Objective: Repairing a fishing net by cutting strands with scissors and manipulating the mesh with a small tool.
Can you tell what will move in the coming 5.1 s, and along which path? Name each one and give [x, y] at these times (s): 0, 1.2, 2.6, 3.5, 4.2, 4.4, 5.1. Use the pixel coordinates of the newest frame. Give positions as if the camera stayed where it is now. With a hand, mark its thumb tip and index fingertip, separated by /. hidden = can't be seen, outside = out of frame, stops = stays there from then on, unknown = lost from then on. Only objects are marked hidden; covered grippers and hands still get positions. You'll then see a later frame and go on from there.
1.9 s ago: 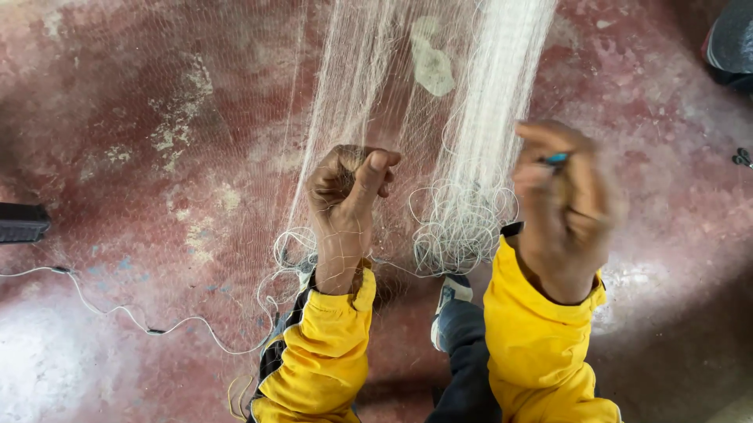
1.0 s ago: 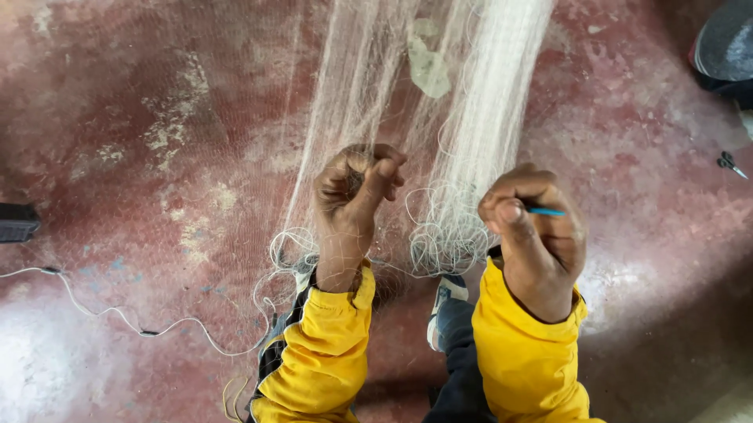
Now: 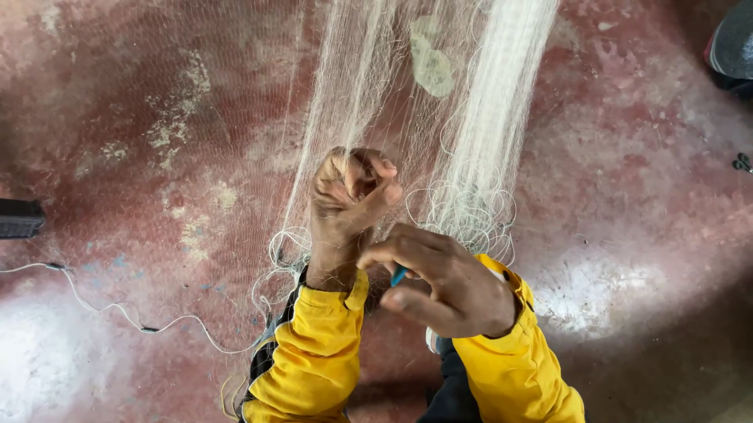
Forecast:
blue netting needle: [401, 274] [509, 246] [457, 227] [372, 109] [606, 180] [512, 302] [350, 208]
white fishing net: [406, 135] [407, 134] [395, 130] [326, 119] [314, 116] [321, 116] [335, 122]
left hand: [393, 189]/[380, 180] [413, 197]/[380, 193] [356, 177]/[325, 186] [317, 175]/[292, 174] [300, 168]/[281, 173] [323, 167]/[296, 179] [335, 161]/[300, 186]
right hand: [384, 294]/[361, 264] [553, 279]/[541, 256] [431, 236]/[419, 223] [371, 97]/[353, 94] [639, 221]/[687, 180] [524, 319]/[475, 256] [356, 205]/[335, 202]

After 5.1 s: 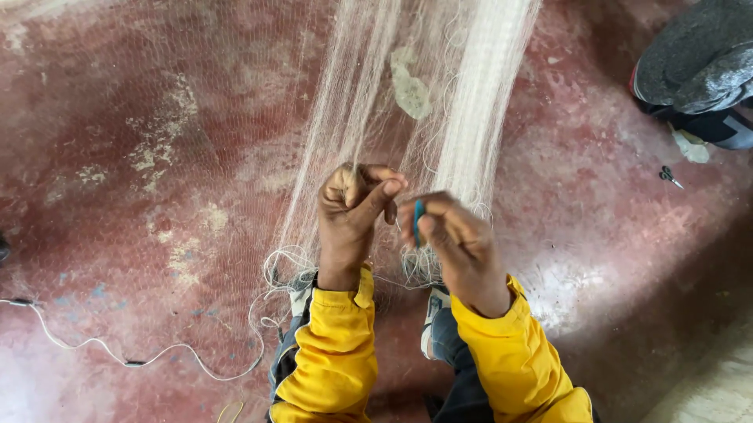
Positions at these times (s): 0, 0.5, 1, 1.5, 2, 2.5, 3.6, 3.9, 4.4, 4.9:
blue netting needle: [419, 221] [524, 188] [420, 178] [506, 248] [485, 321] [524, 290] [427, 226] [437, 170] [423, 166] [496, 193]
left hand: [391, 183]/[359, 205] [397, 181]/[367, 204] [402, 182]/[372, 206] [382, 176]/[387, 170] [388, 174]/[384, 179] [378, 156]/[378, 154] [382, 165]/[380, 182] [387, 161]/[370, 191] [385, 156]/[381, 185] [388, 157]/[373, 175]
right hand: [426, 218]/[404, 216] [559, 186]/[560, 168] [432, 182]/[429, 162] [525, 285]/[514, 262] [474, 323]/[464, 324] [568, 292]/[561, 288] [429, 231]/[411, 221] [429, 163]/[423, 152] [411, 161]/[405, 142] [521, 212]/[525, 198]

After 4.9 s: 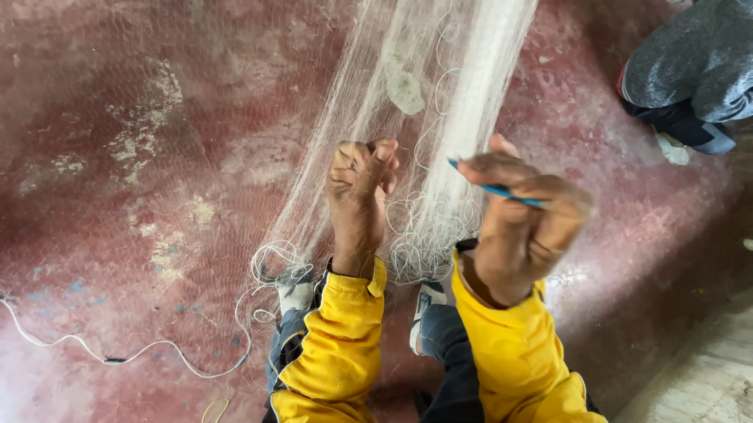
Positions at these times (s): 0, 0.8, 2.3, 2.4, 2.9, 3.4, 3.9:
blue netting needle: [497, 188] [494, 204] [436, 144] [423, 139] [457, 160] [425, 133] [492, 268]
white fishing net: [386, 142] [405, 142] [389, 142] stops
left hand: [384, 151]/[368, 168] [382, 130]/[387, 126] [394, 128]/[396, 141] [394, 129]/[403, 140] [386, 118]/[391, 134] [397, 125]/[406, 140] [408, 130]/[385, 136]
right hand: [521, 208]/[525, 194] [460, 218]/[460, 209] [430, 142]/[421, 125] [424, 137]/[413, 123] [459, 158]/[444, 149] [423, 132]/[409, 116] [497, 264]/[480, 267]

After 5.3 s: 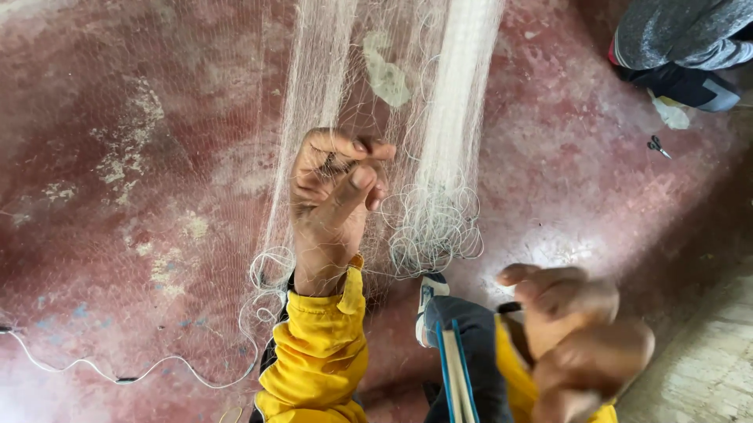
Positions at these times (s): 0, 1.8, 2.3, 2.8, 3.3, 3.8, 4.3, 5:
red-handled scissors: hidden hidden hidden [508, 343] [445, 167] [455, 165] [477, 189] [483, 342]
white fishing net: [372, 141] [358, 126] [354, 132] [344, 135] [370, 127] [369, 127] [371, 131] [442, 258]
left hand: [366, 169]/[355, 160] [388, 173]/[390, 150] [376, 169]/[392, 145] [378, 180]/[390, 153] [387, 170]/[409, 142] [394, 175]/[403, 140] [377, 177]/[393, 136] [268, 385]/[310, 318]

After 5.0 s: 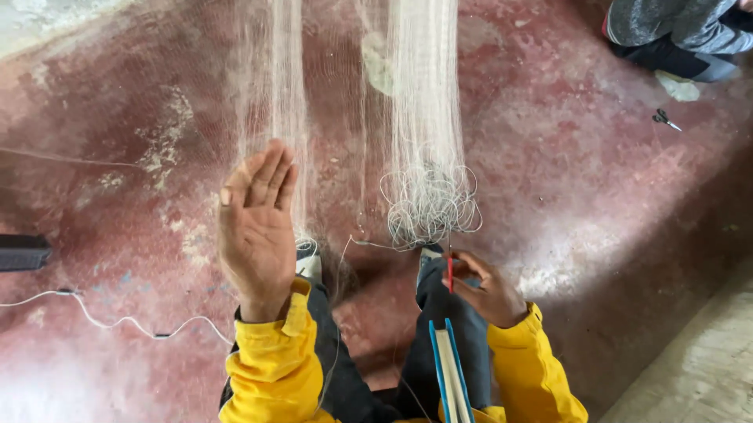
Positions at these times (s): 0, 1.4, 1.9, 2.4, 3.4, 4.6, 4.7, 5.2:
red-handled scissors: [449, 266] [446, 312] [412, 313] [384, 341] [404, 349] outside outside outside
white fishing net: [353, 123] [367, 213] [362, 253] [355, 301] [337, 181] [388, 239] [393, 244] [437, 344]
left hand: [228, 202]/[258, 164] outside unknown
right hand: [448, 285]/[446, 259] [453, 316]/[433, 305] [406, 319]/[398, 308] [379, 347]/[366, 337] [395, 358]/[391, 356] outside outside outside

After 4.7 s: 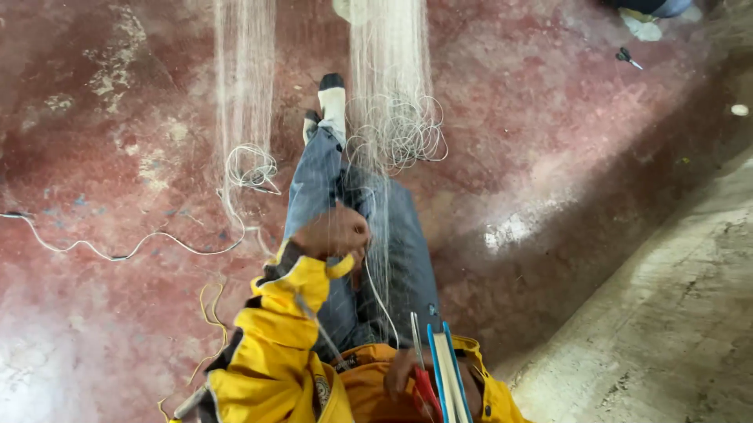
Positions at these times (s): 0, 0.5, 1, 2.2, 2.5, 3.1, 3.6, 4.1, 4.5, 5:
red-handled scissors: [420, 367] [403, 354] [388, 340] [448, 158] [454, 160] [441, 143] [411, 170] [404, 185] [427, 179] [388, 181]
white fishing net: [334, 106] [341, 106] [304, 127] [315, 99] [315, 84] [315, 77] [302, 90] [290, 123] [289, 138] [301, 135]
left hand: [372, 231]/[368, 238] [178, 128]/[287, 75] [207, 145]/[223, 143] [291, 160]/[304, 160] [275, 143]/[287, 144] [275, 113]/[291, 113] [288, 138]/[294, 135] [275, 182]/[288, 183] [291, 187]/[300, 191] [317, 184]/[303, 195]
right hand: outside/[398, 419] [413, 416]/[397, 394] [383, 366]/[371, 350] [436, 185]/[417, 159] [442, 181]/[430, 159] [426, 167]/[418, 150] [387, 200]/[384, 173] [381, 214]/[376, 185] [401, 207]/[408, 161] [397, 183]/[387, 161]

